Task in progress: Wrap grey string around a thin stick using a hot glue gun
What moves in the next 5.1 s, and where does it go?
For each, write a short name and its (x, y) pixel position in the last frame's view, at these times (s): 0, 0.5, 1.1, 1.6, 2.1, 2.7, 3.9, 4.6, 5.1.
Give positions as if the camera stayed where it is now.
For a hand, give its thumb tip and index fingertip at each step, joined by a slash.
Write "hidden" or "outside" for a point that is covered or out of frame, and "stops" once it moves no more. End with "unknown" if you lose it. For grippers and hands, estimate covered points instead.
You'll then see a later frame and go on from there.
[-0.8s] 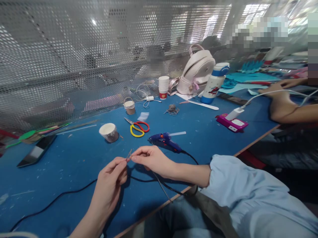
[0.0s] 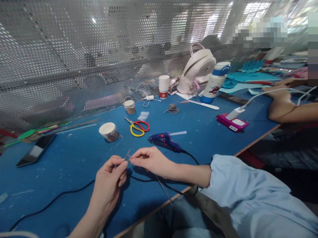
blue hot glue gun: (162, 139) (162, 139) (162, 139) (162, 139) (162, 139) (162, 139) (162, 139) (157, 137) (155, 144)
grey string: (158, 180) (158, 180) (158, 180) (158, 181) (158, 179) (149, 175) (149, 178) stops
thin stick: (126, 156) (126, 154) (124, 154) (122, 153) (122, 152) (122, 153) (125, 149) (129, 146) (134, 146)
left hand: (129, 161)/(124, 165) (126, 158)/(127, 162) (129, 161)/(125, 163) (126, 158)/(121, 162) (126, 158)/(127, 159) (127, 158)/(126, 162) (125, 159)/(127, 161) (131, 153)/(131, 154) (136, 151)/(137, 152)
right hand: (130, 160)/(130, 163) (130, 160)/(130, 162) (130, 161)/(130, 163) (129, 163)/(130, 166) (131, 161)/(131, 163) (135, 153)/(133, 151) (164, 159)/(160, 164) (153, 144)/(154, 148) (149, 151)/(152, 152)

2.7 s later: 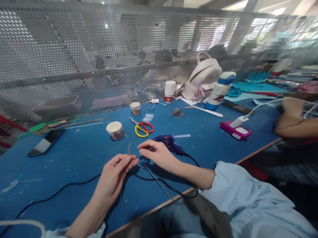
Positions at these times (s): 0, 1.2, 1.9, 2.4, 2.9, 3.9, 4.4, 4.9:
blue hot glue gun: (167, 141) (167, 141) (162, 138) (159, 145) (160, 150) (162, 145) stops
thin stick: (128, 151) (131, 147) (134, 145) (139, 145) stops
left hand: (132, 156)/(131, 159) (130, 157)/(132, 159) (136, 152)/(135, 153) (141, 150)/(141, 151) stops
right hand: (139, 151)/(137, 150) (167, 159)/(163, 164) (157, 145)/(157, 149) (153, 151)/(155, 153) (154, 154)/(157, 155) (155, 150)/(160, 153) stops

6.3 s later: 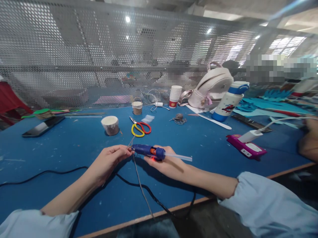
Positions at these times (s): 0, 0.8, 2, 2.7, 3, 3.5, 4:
blue hot glue gun: (152, 151) (153, 151) (155, 147) (164, 139) stops
left hand: (131, 149)/(132, 152) (131, 149)/(132, 151) (130, 150)/(132, 152) (126, 148)/(126, 152) (125, 149)/(126, 152) (128, 153)/(130, 156) (128, 153)/(132, 153)
right hand: (145, 156)/(150, 160) (145, 157)/(152, 159) (148, 151)/(155, 156) (158, 144)/(159, 149) (162, 146)/(165, 144) (137, 154)/(137, 152) (131, 149)/(132, 151)

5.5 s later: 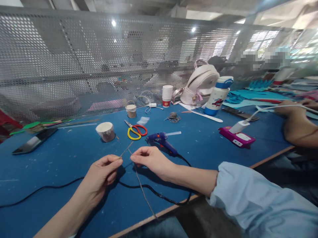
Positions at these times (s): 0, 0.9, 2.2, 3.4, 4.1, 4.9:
left hand: (124, 159)/(119, 163) (126, 158)/(122, 165) (125, 158)/(123, 164) (125, 156)/(126, 160) (128, 160)/(122, 164) (125, 157)/(124, 162)
right hand: (129, 159)/(132, 159) (127, 162)/(130, 161) (128, 162)/(131, 163) (125, 165)/(130, 165) (127, 167)/(129, 168) (126, 168)/(129, 168)

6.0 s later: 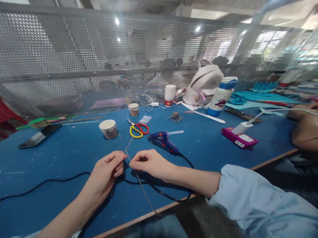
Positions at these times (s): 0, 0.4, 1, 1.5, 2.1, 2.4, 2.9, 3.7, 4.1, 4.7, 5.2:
blue hot glue gun: (162, 139) (162, 139) (162, 139) (162, 139) (162, 139) (162, 139) (162, 139) (154, 132) (146, 142) (144, 145) (145, 146)
grey string: (141, 183) (141, 183) (141, 182) (141, 185) (141, 187) (142, 187) (139, 186) (133, 183) stops
thin stick: (128, 146) (127, 146) (124, 143) (130, 153) (131, 156) (131, 155) (125, 147) (122, 138) (125, 137) (127, 138) (127, 137)
left hand: (127, 153)/(127, 157) (128, 155)/(124, 159) (126, 154)/(122, 158) (130, 161)/(127, 163) (133, 163)/(129, 164) (131, 163)/(128, 163) (122, 164)/(117, 168) (121, 148)/(117, 152) (124, 147)/(121, 150) (124, 150)/(121, 154) (124, 149)/(122, 153)
right hand: (129, 166)/(131, 167) (129, 165)/(131, 166) (133, 164)/(132, 164) (133, 150)/(133, 148) (133, 150)/(134, 154) (135, 147)/(137, 151) (139, 148)/(138, 150) (152, 141)/(152, 144) (140, 149)/(141, 152) (140, 152)/(142, 155) (139, 152)/(144, 155)

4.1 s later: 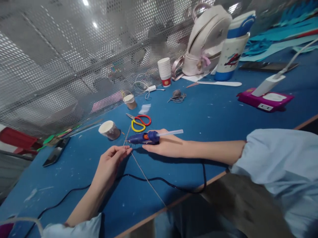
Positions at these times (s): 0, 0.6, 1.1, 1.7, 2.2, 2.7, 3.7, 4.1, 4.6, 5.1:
blue hot glue gun: (147, 138) (147, 141) (147, 142) (148, 140) (148, 141) (148, 143) (148, 144) (147, 148) (149, 143) (154, 135)
right hand: (144, 146)/(146, 147) (145, 148)/(149, 150) (144, 148)/(150, 150) (147, 146)/(150, 147) (145, 148)/(151, 149) (145, 149)/(151, 150) (145, 151)/(151, 152) (146, 155)/(150, 155) (146, 150)/(151, 151) (154, 143)/(158, 140)

